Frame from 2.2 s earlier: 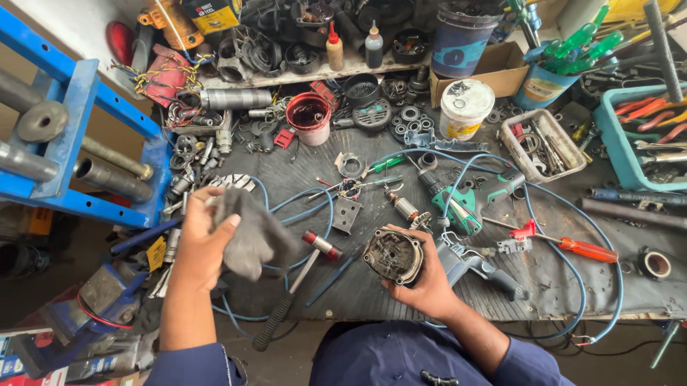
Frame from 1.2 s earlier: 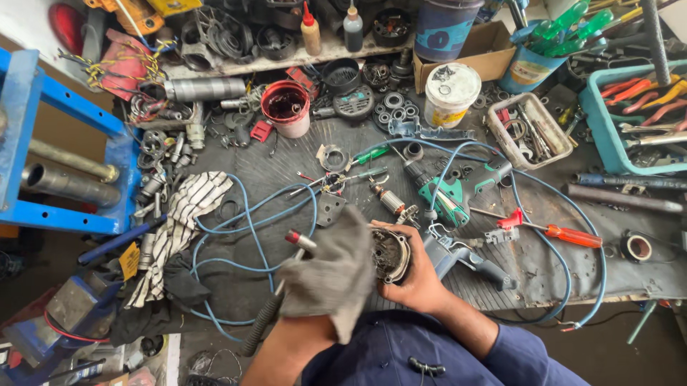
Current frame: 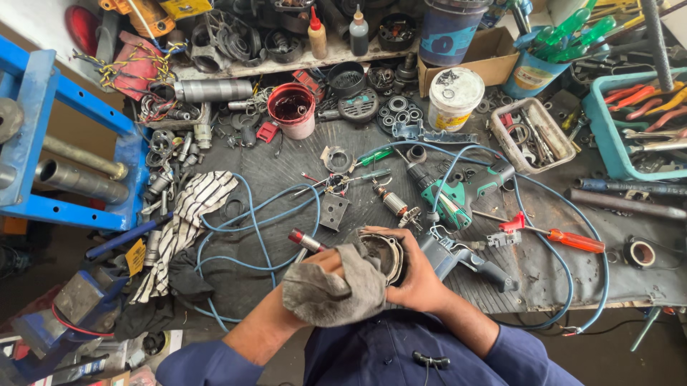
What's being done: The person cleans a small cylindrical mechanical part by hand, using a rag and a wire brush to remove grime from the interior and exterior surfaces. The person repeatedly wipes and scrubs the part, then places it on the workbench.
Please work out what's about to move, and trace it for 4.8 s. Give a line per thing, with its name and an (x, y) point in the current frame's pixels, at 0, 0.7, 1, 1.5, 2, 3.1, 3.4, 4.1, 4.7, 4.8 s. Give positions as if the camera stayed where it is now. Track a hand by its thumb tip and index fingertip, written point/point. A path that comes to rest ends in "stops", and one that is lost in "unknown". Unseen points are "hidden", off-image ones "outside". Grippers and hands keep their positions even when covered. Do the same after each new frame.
grey-brown rag: (335, 287) (339, 221) (369, 236) (364, 235) (360, 239) (337, 259) (354, 240) (352, 250) (352, 240) (348, 240)
left hand: (361, 289)/(364, 272) (351, 261)/(339, 241) (362, 292)/(383, 253) (353, 274)/(358, 258) (370, 291)/(367, 255) (330, 256)/(330, 245) (345, 248)/(349, 233) (369, 249)/(353, 230) (352, 241)/(349, 222) (346, 242)/(347, 225)

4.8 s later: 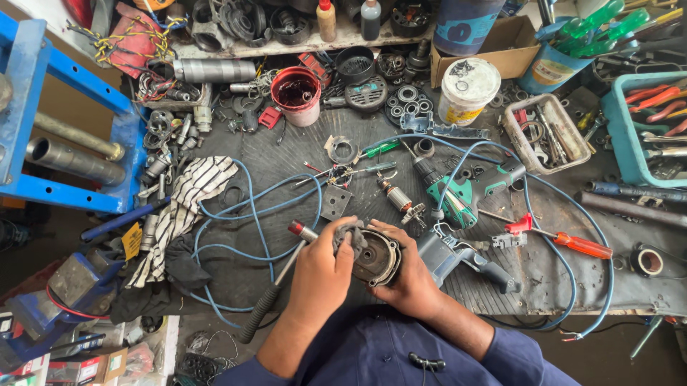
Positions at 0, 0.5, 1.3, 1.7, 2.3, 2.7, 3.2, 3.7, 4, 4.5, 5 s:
cylindrical metal gear housing: (376, 256) (370, 258) (385, 263) (395, 263) (391, 249) (407, 260) (387, 265) (374, 267) (383, 269) (383, 270) (372, 276)
grey-brown rag: (350, 238) (323, 233) (363, 239) (375, 241) (265, 225) (391, 242) (358, 260) (318, 240) (348, 256) (350, 265) (335, 271)
left hand: (348, 240)/(349, 222) (324, 258)/(314, 227) (384, 282)/(377, 262) (381, 293)/(388, 262) (263, 238)/(242, 216) (406, 293)/(400, 252) (340, 279)/(347, 275) (305, 249)/(306, 226) (374, 270)/(341, 226) (365, 268)/(360, 243) (341, 285)/(353, 249)
right hand: (368, 284)/(385, 232) (365, 285)/(382, 233) (363, 284)/(384, 233) (364, 283)/(393, 232) (379, 273)/(404, 227) (378, 284)/(398, 228) (373, 293)/(383, 237) (375, 291)/(382, 240) (373, 294)/(380, 240) (382, 295)/(378, 242) (381, 298)/(370, 250)

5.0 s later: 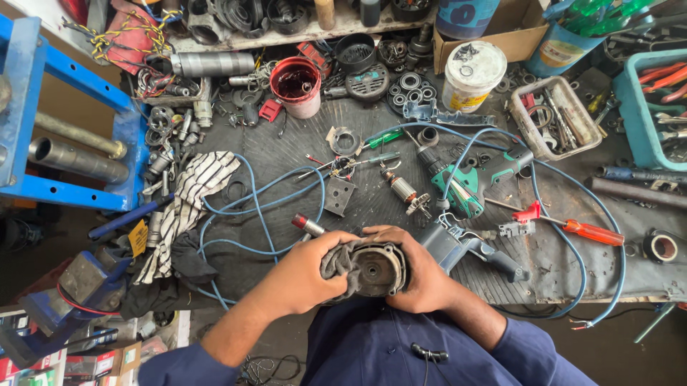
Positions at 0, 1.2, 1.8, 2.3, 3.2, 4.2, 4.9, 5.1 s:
cylindrical metal gear housing: (377, 269) (397, 237) (386, 251) (391, 243) (385, 244) (409, 214) (407, 219) (402, 220)
grey-brown rag: (339, 265) (343, 250) (367, 254) (375, 247) (395, 280) (384, 212) (287, 147) (287, 147)
left hand: (345, 279)/(357, 243) (349, 259)/(330, 235) (349, 271)/(360, 250) (361, 268)/(373, 248) (379, 303)/(385, 294) (356, 244)/(359, 230) (211, 238)/(200, 220) (191, 290)/(169, 247)
right hand: (386, 291)/(374, 243) (379, 268)/(401, 213) (368, 280)/(386, 224) (376, 276)/(386, 217) (382, 276)/(379, 216) (384, 236)/(418, 195) (387, 242)/(423, 198) (383, 243)/(420, 197)

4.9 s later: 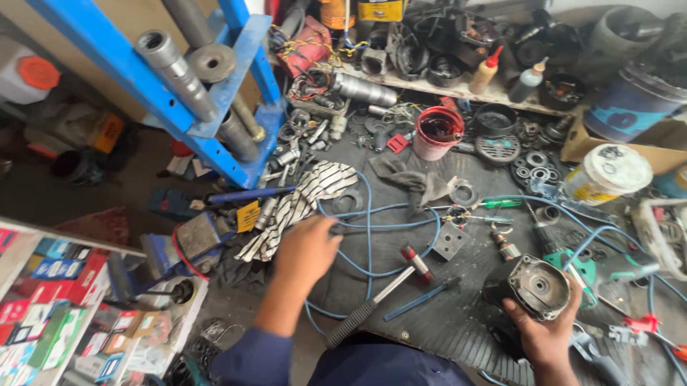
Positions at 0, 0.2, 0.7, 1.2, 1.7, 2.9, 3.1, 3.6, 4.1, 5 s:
cylindrical metal gear housing: (534, 287) (530, 286) (532, 279) (520, 286) (540, 294) (535, 293) (537, 295) (509, 311) (526, 296) (530, 299)
dark charcoal cloth: (298, 256) (298, 256) (238, 232) (287, 221) stops
blue-handled wire brush: (421, 300) (421, 300) (421, 300) (431, 294) (419, 283) (476, 289) (471, 304) (451, 240) (471, 277) (492, 271)
left hand: (339, 239)/(334, 220) (297, 281)/(295, 234) (217, 219)/(214, 199) (415, 308)/(412, 302) (418, 305)/(407, 297) (475, 322)/(473, 328) (471, 333)/(466, 345) (456, 262)/(461, 263) (468, 278)/(462, 268) (505, 263)/(488, 252)
right hand: (506, 303)/(557, 272) (503, 302)/(554, 271) (508, 294)/(551, 266) (495, 302)/(538, 267) (518, 315)/(558, 277) (502, 305)/(555, 268) (503, 309)/(559, 268) (487, 327)/(531, 283) (501, 312)/(544, 267) (507, 320)/(548, 271)

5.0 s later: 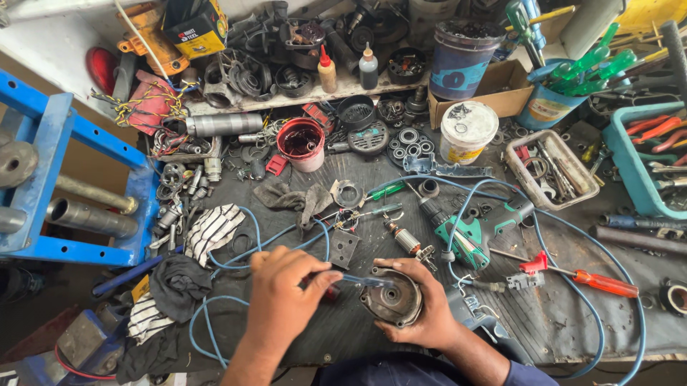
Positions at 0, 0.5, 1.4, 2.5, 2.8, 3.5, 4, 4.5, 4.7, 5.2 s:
cylindrical metal gear housing: (392, 296) (382, 304) (383, 295) (385, 299) (382, 297) (378, 303) stops
blue-handled wire brush: (354, 280) (368, 294) (388, 307) (370, 333) (384, 312) (382, 321) (354, 299) (379, 321) (381, 312) (348, 337)
left hand: (341, 277)/(324, 271) (348, 288)/(328, 290) (378, 332)/(370, 330) (350, 359)/(333, 358) (371, 332)/(360, 338) (367, 349)/(361, 338) (343, 329)/(330, 329) (364, 341)/(341, 348) (365, 335)/(347, 343) (327, 360)/(310, 352)
right hand: (380, 324)/(398, 264) (372, 332)/(383, 274) (365, 329)/(400, 270) (366, 326)/(399, 274) (364, 328)/(398, 272) (363, 332)/(394, 278) (365, 323)/(398, 274) (364, 334)/(390, 275) stops

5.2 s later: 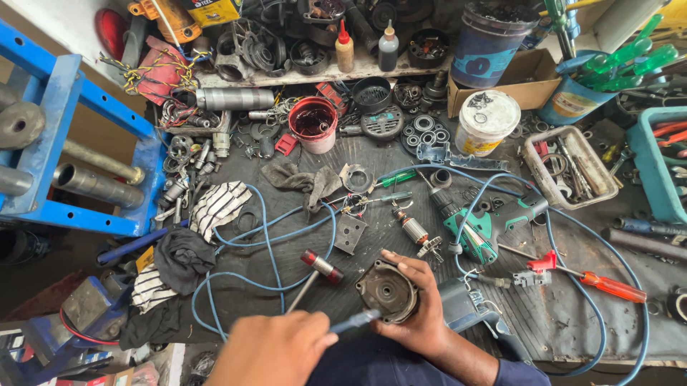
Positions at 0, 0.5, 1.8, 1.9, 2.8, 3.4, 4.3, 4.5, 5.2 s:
cylindrical metal gear housing: (386, 291) (397, 282) (390, 285) (392, 287) (394, 282) (393, 282) (389, 285) (388, 284) (394, 290)
grey-brown rag: (301, 180) (301, 180) (301, 180) (301, 180) (301, 180) (301, 180) (296, 190) (309, 235) (359, 270)
blue-handled wire brush: (352, 322) (314, 279) (323, 241) (332, 253) (341, 258) (287, 244) hidden hidden (274, 266)
left hand: (330, 343)/(313, 334) (289, 283)/(279, 274) (334, 247)/(305, 237) (339, 254)/(309, 244) (341, 261)/(311, 251) (267, 262)/(268, 251) (298, 201)/(294, 198) (283, 239)/(282, 236) (399, 338)/(378, 284)
right hand: (368, 320)/(403, 266) (376, 303)/(416, 257) (372, 309)/(405, 260) (372, 310)/(406, 260) (373, 305)/(410, 254) (373, 305)/(408, 256) (371, 307)/(405, 259) (371, 307)/(403, 259) (367, 320)/(398, 263)

